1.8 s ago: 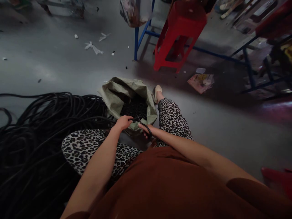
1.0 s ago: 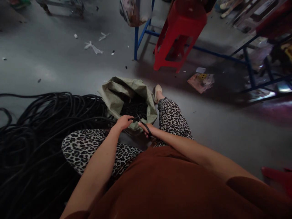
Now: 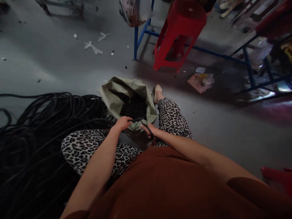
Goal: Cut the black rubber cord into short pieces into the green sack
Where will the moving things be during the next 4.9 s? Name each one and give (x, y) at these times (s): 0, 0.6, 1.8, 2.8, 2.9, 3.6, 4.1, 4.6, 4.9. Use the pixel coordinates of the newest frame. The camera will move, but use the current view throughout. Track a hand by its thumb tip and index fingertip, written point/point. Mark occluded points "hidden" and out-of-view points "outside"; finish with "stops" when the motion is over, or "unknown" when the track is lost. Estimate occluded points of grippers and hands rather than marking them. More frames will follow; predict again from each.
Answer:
black-handled scissors: (146, 126) (145, 126) (144, 125) (144, 123) (143, 126) (148, 127) (149, 122) (152, 125) (150, 128)
long black rubber cord: (131, 121) (130, 118) (132, 120) (129, 123) (128, 126) (132, 120) (129, 119) (131, 122) (132, 123)
right hand: (140, 126)/(144, 132) (140, 124)/(143, 132) (138, 123)/(141, 131) (138, 123)/(144, 130) (137, 125)/(144, 132) (140, 125)/(146, 131) (143, 121)/(147, 129) (146, 124)/(149, 132) (144, 129)/(147, 134)

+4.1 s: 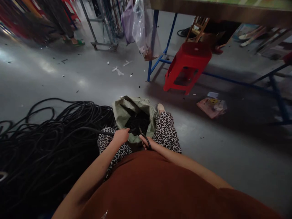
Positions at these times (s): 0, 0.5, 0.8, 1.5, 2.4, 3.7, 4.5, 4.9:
right hand: (140, 136)/(142, 143) (142, 139)/(143, 146) (139, 142)/(141, 148) (137, 140)/(141, 144) (138, 139)/(141, 144) (138, 139)/(141, 144) (138, 136)/(141, 140) (138, 136)/(142, 142)

